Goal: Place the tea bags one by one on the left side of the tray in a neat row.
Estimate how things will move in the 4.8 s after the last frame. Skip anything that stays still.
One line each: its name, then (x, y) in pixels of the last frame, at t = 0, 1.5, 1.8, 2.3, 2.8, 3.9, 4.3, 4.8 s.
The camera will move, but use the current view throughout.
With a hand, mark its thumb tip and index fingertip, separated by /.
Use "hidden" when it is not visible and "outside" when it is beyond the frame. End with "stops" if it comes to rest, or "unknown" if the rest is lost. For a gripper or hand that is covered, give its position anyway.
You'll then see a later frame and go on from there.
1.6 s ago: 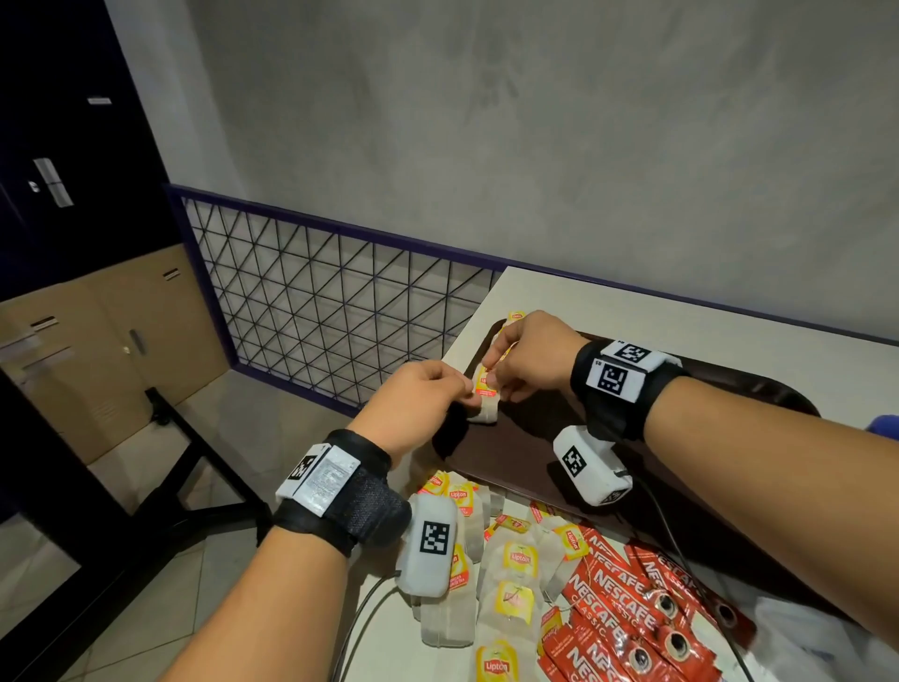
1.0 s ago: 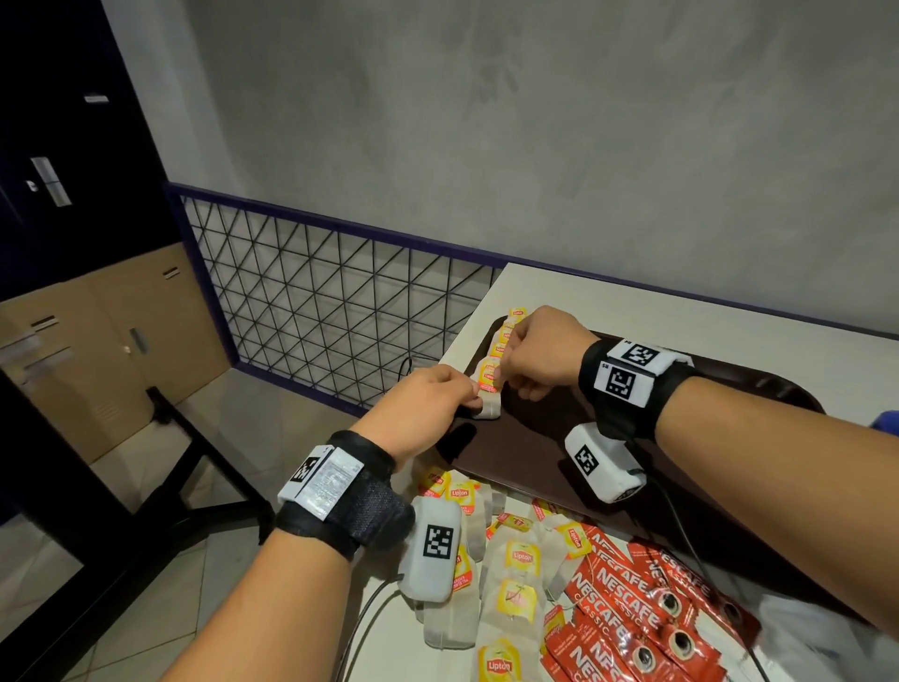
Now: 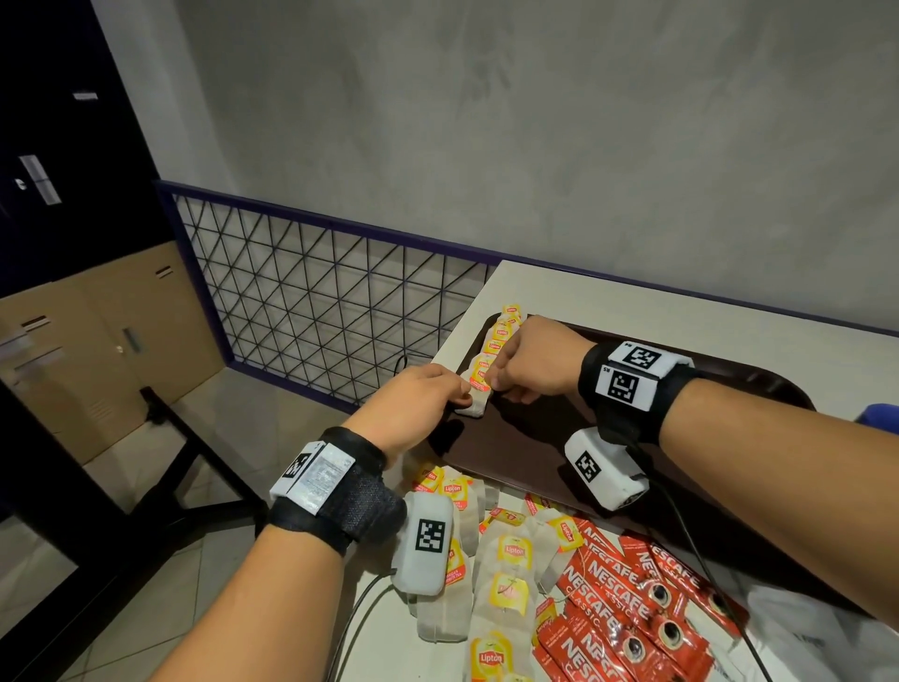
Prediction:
Lipton tea bag with yellow tag: (475, 392) (537, 377) stops
bunch of Lipton tea bags: (507, 591) (499, 635) (496, 633) (476, 541) (542, 468) (584, 496) (585, 485) (563, 439)
left hand: (457, 384)/(475, 394) outside/(536, 556) outside/(522, 625) (503, 565)/(495, 546) (591, 466)/(587, 451) (617, 498)/(624, 477) (615, 476)/(614, 452) (601, 426)/(589, 411)
right hand: (499, 380)/(500, 380) (538, 557)/(516, 513) (526, 538)/(514, 529) (581, 491)/(564, 495) (669, 436)/(645, 432) (663, 460)/(646, 406) (649, 445)/(647, 392) (615, 443)/(628, 427)

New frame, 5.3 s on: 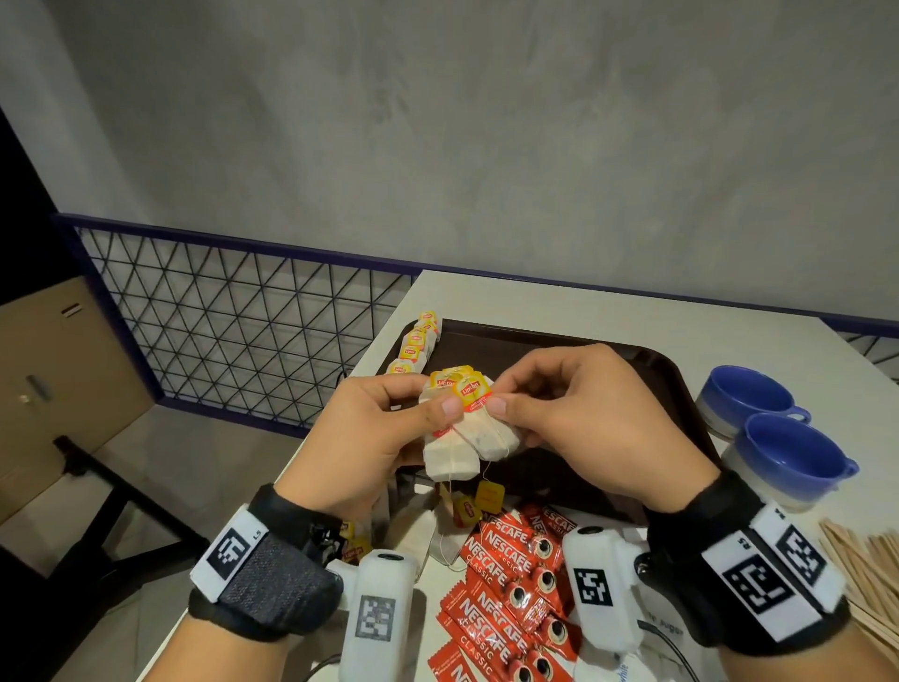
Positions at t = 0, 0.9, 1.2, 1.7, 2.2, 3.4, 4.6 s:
bunch of Lipton tea bags: (454, 422) (446, 437) (448, 438) (442, 440) (353, 391) (302, 367) (323, 380)
Lipton tea bag with yellow tag: (487, 422) (496, 413) (497, 429) (488, 437) (472, 406) (380, 411) (365, 404)
left hand: (451, 408)/(461, 395) (457, 414)/(465, 398) (461, 413)/(465, 408) (461, 413)/(463, 401) (367, 366)/(366, 372) (306, 346)/(304, 354) (330, 358)/(332, 357)
right hand: (490, 401)/(493, 403) (505, 408)/(497, 378) (500, 425)/(493, 387) (489, 397)/(486, 397) (470, 372)/(469, 375) (382, 392)/(390, 389) (362, 364)/(365, 352)

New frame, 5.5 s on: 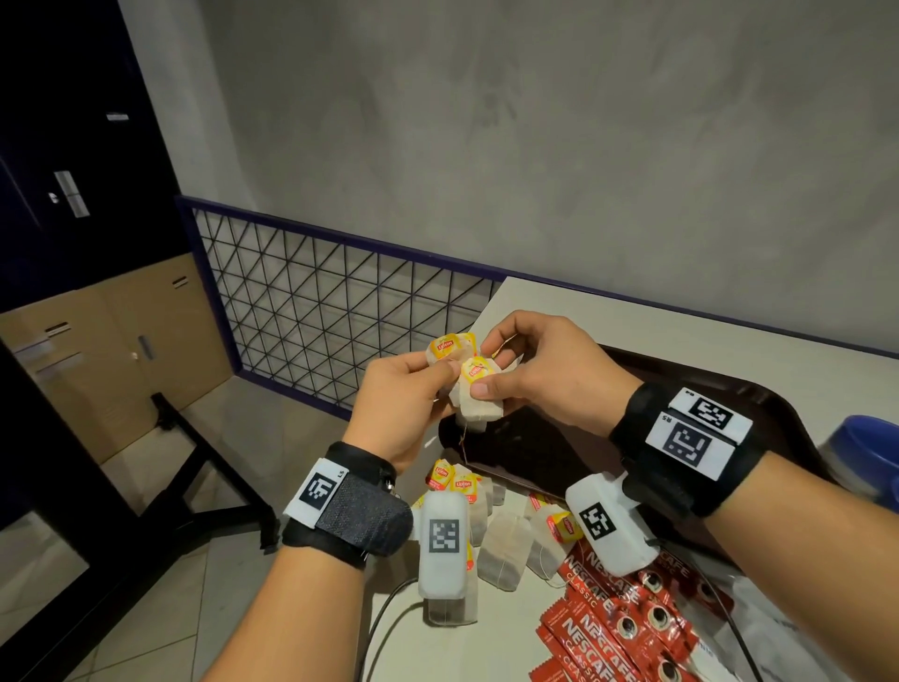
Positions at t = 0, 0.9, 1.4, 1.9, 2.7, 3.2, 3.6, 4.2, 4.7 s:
bunch of Lipton tea bags: (448, 359) (440, 361) (438, 358) (439, 360) (399, 337) (401, 335) (402, 337) (408, 340) (412, 343)
Lipton tea bag with yellow tag: (479, 391) (504, 382) (509, 379) (503, 375) (506, 377) (474, 418) (473, 426) stops
left hand: (452, 368)/(469, 362) (432, 367)/(452, 359) (427, 363)/(445, 352) (430, 364)/(447, 355) (387, 342)/(401, 332) (390, 339)/(400, 328) (397, 337)/(410, 327) (400, 340)/(412, 328) (402, 346)/(419, 337)
right hand: (472, 388)/(482, 354) (507, 362)/(509, 360) (518, 370)/(509, 359) (526, 362)/(516, 355) (508, 371)/(492, 369) (479, 412)/(467, 408) (467, 423)/(464, 414) (488, 435)/(488, 441) (492, 420)/(490, 423)

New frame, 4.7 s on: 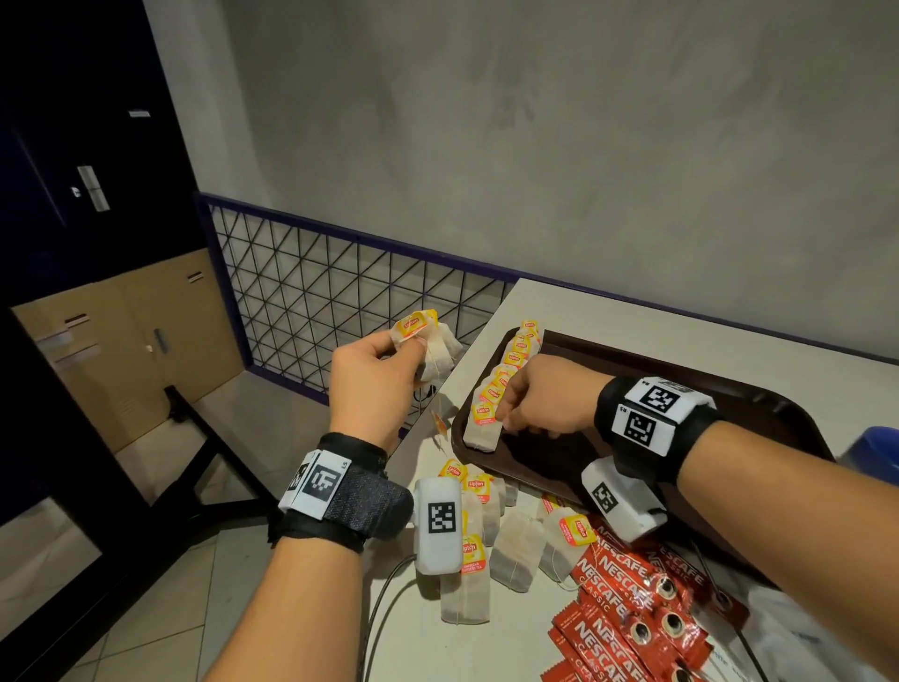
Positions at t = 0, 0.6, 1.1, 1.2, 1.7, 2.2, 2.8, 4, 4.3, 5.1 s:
bunch of Lipton tea bags: (428, 342) (436, 342) (574, 382) (597, 395) (597, 413) (588, 426) (553, 415) (518, 378) (511, 378) (580, 446)
Lipton tea bag with yellow tag: hidden hidden hidden hidden (635, 408) (643, 423) (679, 409) (568, 374) (565, 378) (638, 481)
left hand: (418, 345)/(436, 335) (423, 344)/(438, 337) (554, 381)/(563, 385) (575, 395)/(586, 404) (589, 409)/(592, 410) (585, 425)/(596, 423) (549, 399)/(571, 401) (556, 374)/(545, 373) (546, 376)/(540, 377) (627, 473)/(611, 471)
right hand: (505, 421)/(503, 424) (502, 404)/(502, 406) (620, 427)/(626, 409) (646, 428)/(648, 408) (640, 437)/(650, 398) (654, 410)/(646, 413) (691, 386)/(691, 401) (607, 480)/(591, 479) (598, 519)/(579, 489) (669, 436)/(669, 392)

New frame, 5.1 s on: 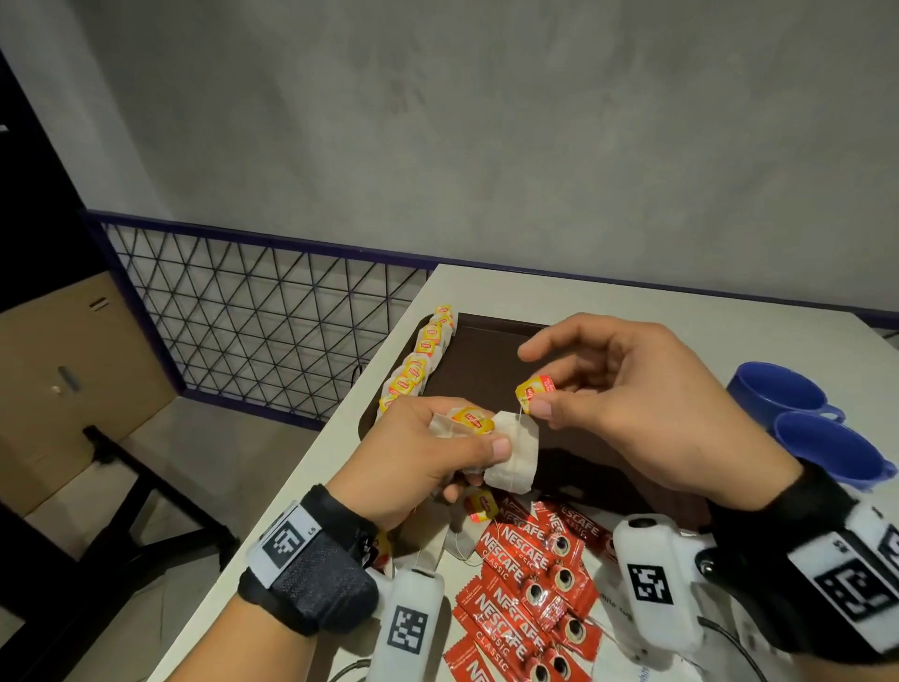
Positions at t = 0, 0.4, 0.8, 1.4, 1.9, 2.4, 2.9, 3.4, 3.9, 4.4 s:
bunch of Lipton tea bags: (465, 425) (464, 428) (458, 428) (454, 425) (454, 424) (456, 420) (447, 405) (449, 410) (312, 354) (305, 370)
Lipton tea bag with yellow tag: (513, 450) (516, 451) (517, 451) (515, 455) (510, 458) (492, 471) (519, 423) (505, 432) (441, 396) (378, 414)
left hand: (506, 444)/(500, 443) (503, 446)/(512, 431) (504, 443)/(512, 430) (495, 437)/(500, 437) (497, 444)/(493, 438) (497, 441)/(502, 425) (480, 400)/(490, 409) (492, 427)/(492, 424) (337, 332)/(343, 339) (317, 373)/(317, 354)
right hand: (531, 403)/(523, 361) (535, 393)/(524, 378) (522, 423)/(504, 408) (516, 438)/(497, 407) (522, 437)/(498, 405) (508, 457)/(505, 436) (533, 417)/(531, 388) (518, 412)/(518, 402) (455, 368)/(457, 369) (400, 391)/(398, 394)

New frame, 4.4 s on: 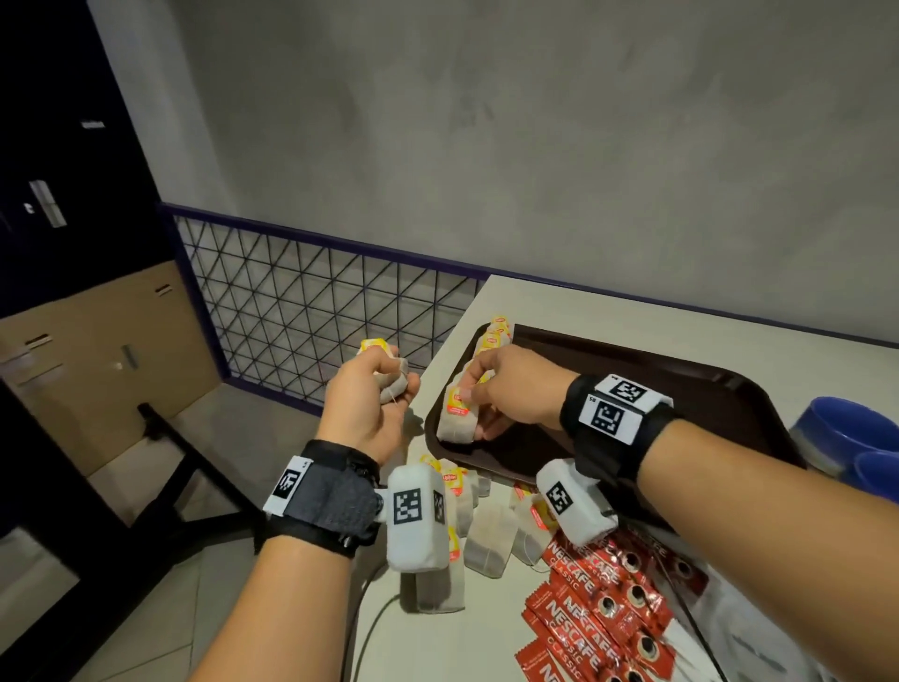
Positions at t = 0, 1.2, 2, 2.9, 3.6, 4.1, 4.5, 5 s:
bunch of Lipton tea bags: (384, 367) (395, 369) (547, 399) (510, 389) (536, 408) (472, 370) (477, 372) (472, 365)
Lipton tea bag with yellow tag: hidden hidden (542, 424) (606, 441) (597, 452) (547, 382) (552, 384) (537, 386)
left hand: (395, 371)/(396, 353) (404, 381)/(412, 355) (506, 342)/(582, 393) (556, 418)/(547, 387) (588, 447)/(593, 415) (529, 379)/(528, 371) (532, 380)/(539, 373) (520, 373)/(521, 350)
right hand: (468, 396)/(465, 398) (484, 414)/(485, 420) (568, 405)/(568, 379) (619, 408)/(612, 407) (597, 425)/(574, 393) (535, 486)/(520, 466) (534, 463)/(556, 429) (528, 479)/(517, 476)

